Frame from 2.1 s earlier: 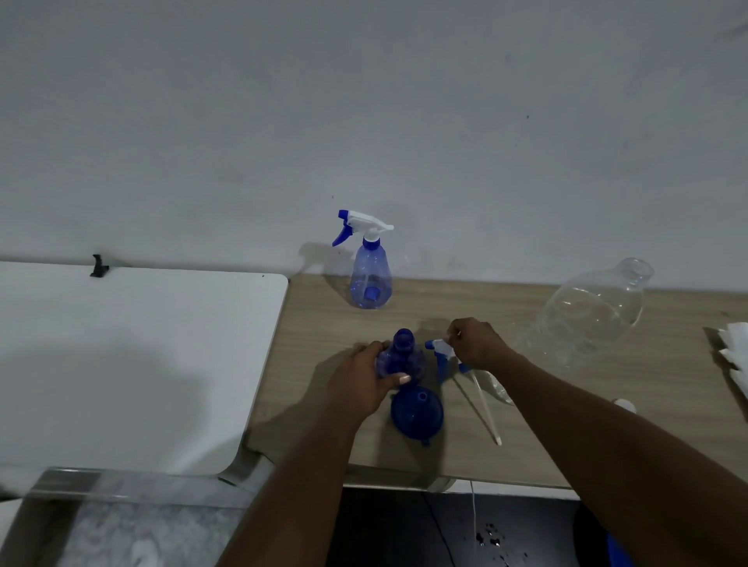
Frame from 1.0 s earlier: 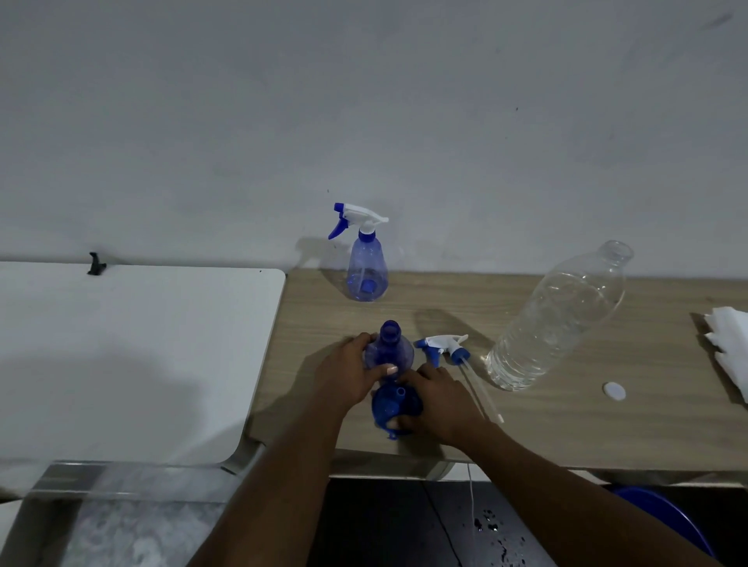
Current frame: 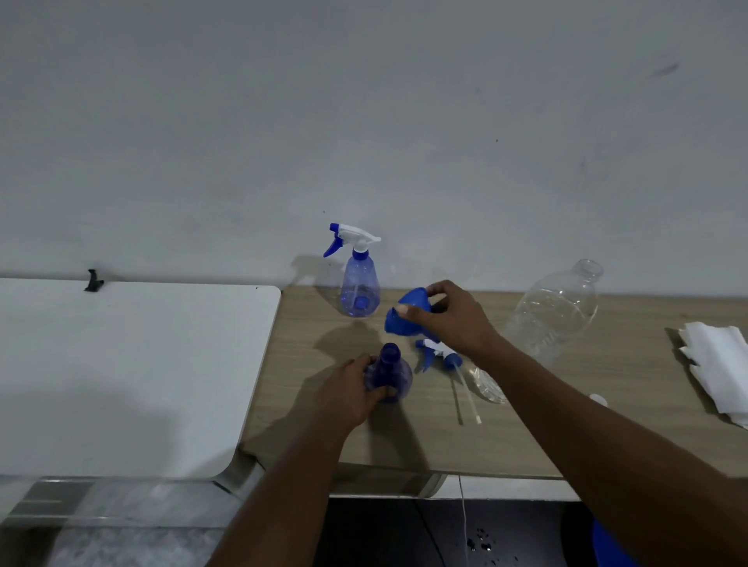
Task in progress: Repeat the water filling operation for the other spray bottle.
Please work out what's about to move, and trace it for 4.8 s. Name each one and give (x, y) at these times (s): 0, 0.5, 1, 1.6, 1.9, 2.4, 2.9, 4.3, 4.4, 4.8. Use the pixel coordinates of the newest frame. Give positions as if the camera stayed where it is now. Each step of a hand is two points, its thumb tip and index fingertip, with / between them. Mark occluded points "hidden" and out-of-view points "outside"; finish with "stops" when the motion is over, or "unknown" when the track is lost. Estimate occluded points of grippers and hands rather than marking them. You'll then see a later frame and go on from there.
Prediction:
round blue spray bottle: (389, 376) (400, 384) (415, 383) (425, 389) stops
blue funnel: (408, 313) (402, 337) (435, 346) stops
clear plastic water bottle: (547, 321) (547, 321) (547, 321) (542, 327) (520, 334) (546, 363) (567, 376) (571, 375) (571, 375) (554, 374)
left hand: (396, 391)/(380, 363) (399, 394)/(391, 372) (422, 396)/(406, 370) (434, 401)/(421, 375) stops
right hand: (399, 308)/(421, 297) (395, 364)/(424, 324) (469, 353)/(496, 351) (505, 330)/(556, 314) (497, 342)/(525, 310) (521, 374)/(523, 321) (537, 387)/(531, 331) (546, 390)/(532, 331) (544, 391)/(531, 331) (525, 387)/(528, 331)

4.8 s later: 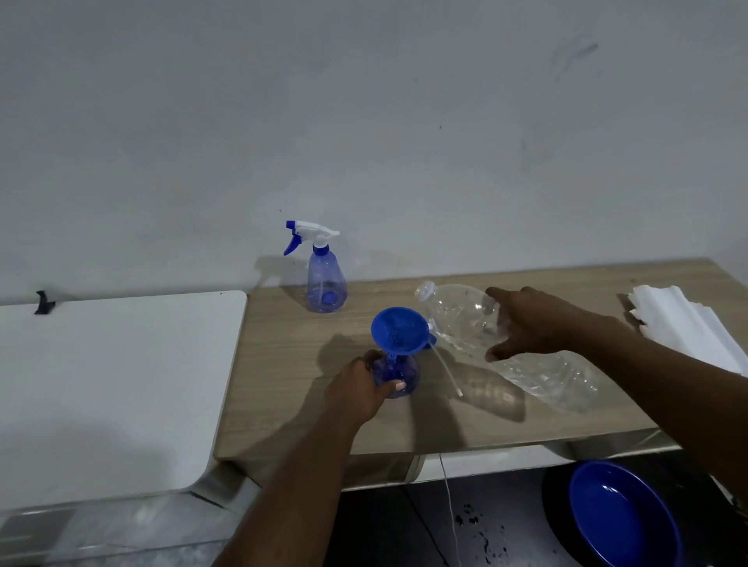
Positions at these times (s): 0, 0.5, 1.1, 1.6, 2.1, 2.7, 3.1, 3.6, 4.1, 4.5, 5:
round blue spray bottle: (396, 373) (396, 374) (396, 374) (395, 379) (396, 377) (357, 387) (356, 389) (364, 383) (367, 382) (386, 383) (394, 383)
white and blue spray head with tube: (432, 337) (432, 337) (432, 337) (432, 337) (432, 337) (432, 337) (432, 337) (407, 334) (411, 334) (401, 273) (402, 253)
blue funnel: (400, 331) (400, 331) (400, 331) (393, 331) (397, 327) (374, 323) (363, 345) stops
clear plastic water bottle: (508, 345) (493, 302) (495, 295) stops
left hand: (407, 384)/(388, 359) (407, 385)/(387, 360) (406, 385)/(387, 360) (407, 382)/(391, 361) (406, 385)/(390, 361) (368, 400)/(349, 373) (363, 403)/(343, 378) (369, 396)/(349, 367) (372, 394)/(352, 364) (389, 395)/(371, 366) (400, 398)/(381, 367)
right hand: (484, 361)/(484, 308) (466, 315)/(505, 286) (473, 320)/(520, 307) (385, 370)/(387, 291) (388, 361)/(387, 287) (365, 324)/(391, 319) (363, 360)/(382, 339) (412, 337)/(415, 319) (401, 339)/(417, 329) (388, 276)/(403, 268) (390, 256)/(407, 244)

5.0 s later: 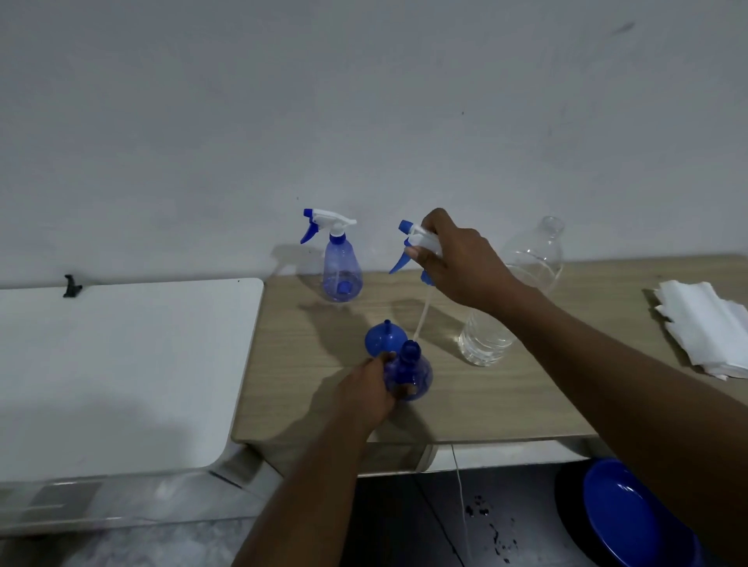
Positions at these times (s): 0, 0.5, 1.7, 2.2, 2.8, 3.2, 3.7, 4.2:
round blue spray bottle: (409, 373) (411, 374) (406, 378) (407, 379) (412, 383) (464, 407) (484, 418) (474, 411)
white and blue spray head with tube: (421, 242) (405, 318) (400, 330) (402, 329) (408, 330) (423, 323) (414, 347) (406, 343)
left hand: (414, 387)/(397, 356) (412, 388)/(398, 359) (408, 384)/(395, 361) (411, 387)/(397, 367) (406, 390)/(402, 371) (457, 406)/(446, 390) (281, 368)/(291, 368) (285, 371)/(298, 369)
right hand: (410, 244)/(427, 233) (396, 327)/(406, 311) (400, 359)/(402, 329) (396, 355)/(403, 327) (399, 354)/(414, 336) (407, 320)/(401, 326) (385, 349)/(407, 370) (379, 344)/(389, 359)

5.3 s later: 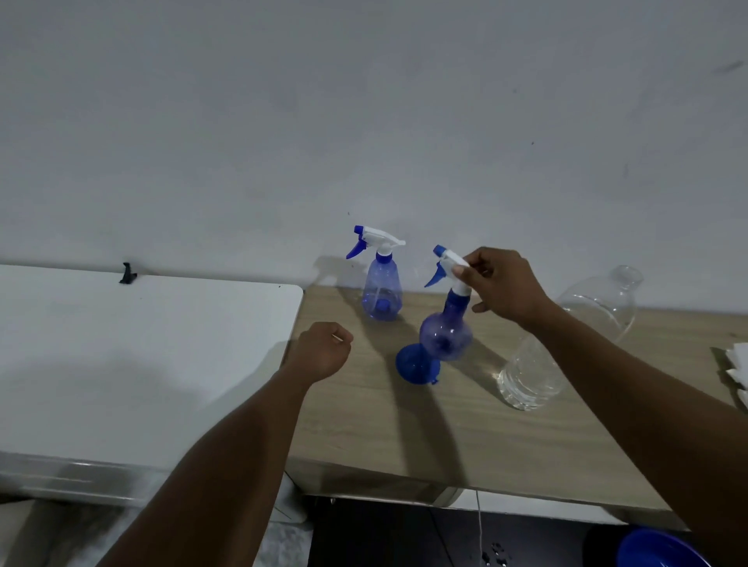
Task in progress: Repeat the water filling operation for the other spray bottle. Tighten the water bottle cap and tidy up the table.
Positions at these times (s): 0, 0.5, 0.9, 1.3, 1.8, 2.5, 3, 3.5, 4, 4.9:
round blue spray bottle: (446, 332) (452, 310) stops
clear plastic water bottle: (573, 336) (573, 336) (573, 336) (573, 336) (568, 335) (604, 342) (603, 345) (606, 347) (601, 349) (624, 351)
white bottle cap: (631, 425) (631, 425) (631, 425) (631, 425) (637, 422) (679, 297) (711, 283) (714, 288) (704, 287) (687, 286)
left hand: (342, 345)/(354, 346) (381, 335)/(387, 329) (402, 336)/(411, 333) (452, 384)/(464, 381) (584, 390)/(548, 333) (642, 400)/(578, 348) (644, 398)/(582, 351) (644, 401)/(581, 352) (644, 398)/(578, 352) (544, 400)/(510, 341)
right hand: (455, 266)/(460, 270) (462, 267)/(460, 269) (465, 269)/(466, 254) (514, 403)/(509, 393) (622, 425)/(618, 395) (672, 284)/(655, 284) (678, 281)/(655, 269) (674, 295)/(659, 276) (656, 258)/(702, 290) (623, 330)/(636, 305)

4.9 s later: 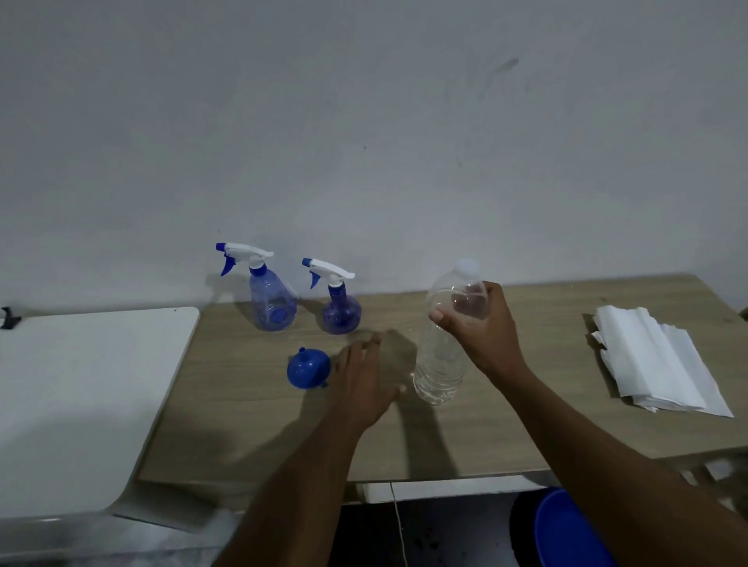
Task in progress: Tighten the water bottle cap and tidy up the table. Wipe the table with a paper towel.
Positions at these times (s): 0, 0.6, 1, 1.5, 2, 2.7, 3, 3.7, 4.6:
blue funnel: (309, 368) (326, 373) (378, 330) (404, 309) (402, 315) (404, 307) (394, 309) stops
clear plastic water bottle: (450, 333) (450, 332) (463, 288) (465, 255) stops
white bottle cap: (467, 269) (472, 267) (483, 219) (485, 193) (479, 188) stops
left hand: (407, 387)/(378, 336) (310, 369)/(313, 358) (368, 311)/(365, 315) (394, 293)/(392, 292) (394, 296)/(393, 296) (405, 302)/(399, 291) (437, 344)/(432, 333) (578, 380)/(556, 366) (654, 368)/(625, 370)
right hand: (431, 315)/(463, 288) (418, 354)/(459, 325) (436, 304)/(472, 286) (440, 272)/(472, 254) (440, 273)/(468, 249) (449, 307)/(478, 292) (482, 356)/(500, 342) (685, 397)/(697, 388) (686, 355)/(676, 348)

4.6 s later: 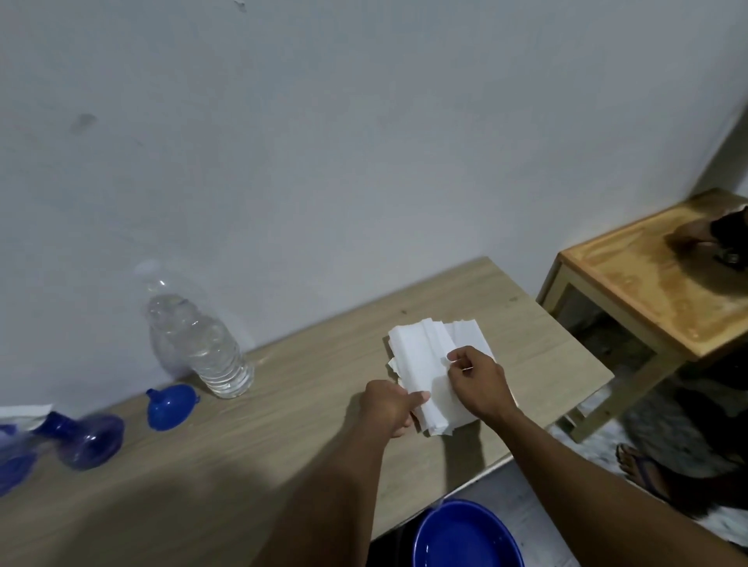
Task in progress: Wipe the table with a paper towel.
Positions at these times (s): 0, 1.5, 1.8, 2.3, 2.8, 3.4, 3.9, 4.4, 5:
white paper towel sheet: (425, 372) (395, 368) (382, 367) (313, 391) (130, 498) outside outside outside outside
left hand: (430, 391)/(410, 400) (370, 373)/(373, 369) (347, 351)/(348, 348) (277, 370)/(293, 357) (87, 480)/(92, 457) outside outside outside outside
right hand: (457, 366)/(450, 360) (445, 375)/(443, 368) (442, 377)/(440, 369) (425, 364)/(432, 351) (190, 452)/(204, 435) (22, 541)/(4, 542) outside outside outside

